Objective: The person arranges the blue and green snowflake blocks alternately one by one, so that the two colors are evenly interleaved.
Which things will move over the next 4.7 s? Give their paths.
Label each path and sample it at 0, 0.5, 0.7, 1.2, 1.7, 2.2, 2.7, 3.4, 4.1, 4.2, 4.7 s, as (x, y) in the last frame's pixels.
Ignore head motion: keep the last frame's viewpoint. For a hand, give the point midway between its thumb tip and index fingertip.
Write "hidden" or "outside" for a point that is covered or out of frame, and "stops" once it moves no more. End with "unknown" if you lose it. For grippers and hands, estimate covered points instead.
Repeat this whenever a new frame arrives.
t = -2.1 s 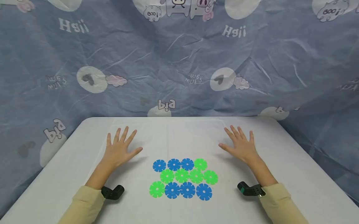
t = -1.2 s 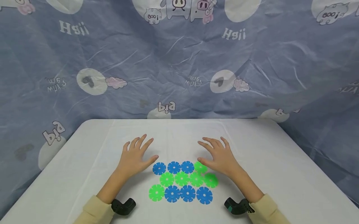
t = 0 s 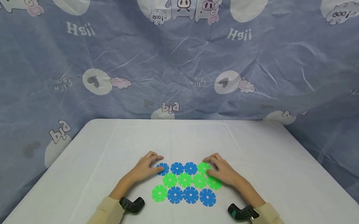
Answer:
blue snowflake block: (163, 169) (162, 168) (161, 169) (161, 168) (159, 165) (145, 151) (142, 155) stops
green snowflake block: (204, 169) (204, 169) (204, 169) (205, 169) (205, 168) (204, 168) (205, 168) (205, 168) (205, 168) (202, 166) (182, 158)
left hand: (168, 164) (168, 166) (167, 167) (168, 168) (165, 164) (150, 151) (145, 153) (146, 154) stops
right hand: (208, 167) (209, 168) (209, 169) (210, 168) (208, 167) (208, 168) (208, 167) (208, 167) (208, 166) (205, 164) (185, 156)

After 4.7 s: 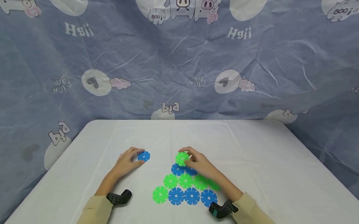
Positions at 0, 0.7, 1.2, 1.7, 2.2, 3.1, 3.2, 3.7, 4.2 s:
green snowflake block: (182, 159) (161, 156) (159, 158) stops
right hand: (185, 156) (164, 155) (163, 161) (163, 160) (163, 161) (164, 156) (168, 154) (180, 166) (180, 169)

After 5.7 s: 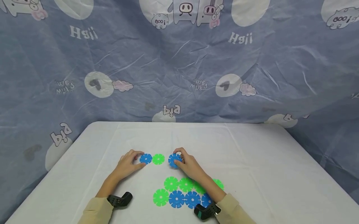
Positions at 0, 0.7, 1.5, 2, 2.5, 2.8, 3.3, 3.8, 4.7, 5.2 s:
green snowflake block: (171, 184) (171, 184) (171, 184) (171, 184) (171, 184) (171, 184) (171, 184) (171, 184) (177, 169) (184, 158)
right hand: (177, 157) (176, 159) (175, 162) (175, 162) (172, 172) (172, 176) (171, 183) (171, 184) (178, 167) (187, 156)

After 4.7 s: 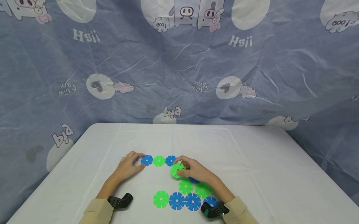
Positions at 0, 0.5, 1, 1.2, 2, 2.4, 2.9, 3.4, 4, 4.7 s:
green snowflake block: (178, 170) (185, 160) stops
blue snowflake block: (194, 179) (194, 179) (194, 179) (194, 179) (194, 179) (194, 179) (194, 179) (195, 176) (195, 176) (196, 164)
right hand: (178, 169) (188, 158) (188, 159) (187, 161) (187, 164) (186, 165) (193, 168) (196, 175) (197, 175) (201, 161)

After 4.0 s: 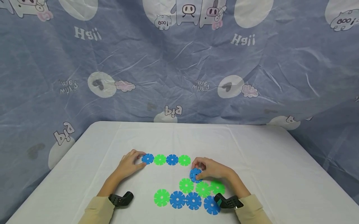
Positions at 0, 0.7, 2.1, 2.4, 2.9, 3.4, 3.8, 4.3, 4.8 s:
blue snowflake block: (196, 175) (197, 164) (199, 161) stops
right hand: (198, 174) (202, 161) (200, 163) (200, 163) (199, 163) (196, 165) (190, 178) (189, 183) (189, 184)

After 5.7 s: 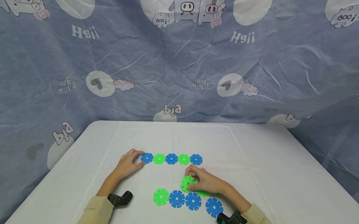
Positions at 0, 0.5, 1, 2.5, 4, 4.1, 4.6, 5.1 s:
green snowflake block: (188, 184) (197, 169) (209, 155) (209, 159) stops
right hand: (190, 182) (199, 167) (213, 154) (212, 159) (209, 161) (206, 165) (196, 187) (194, 200)

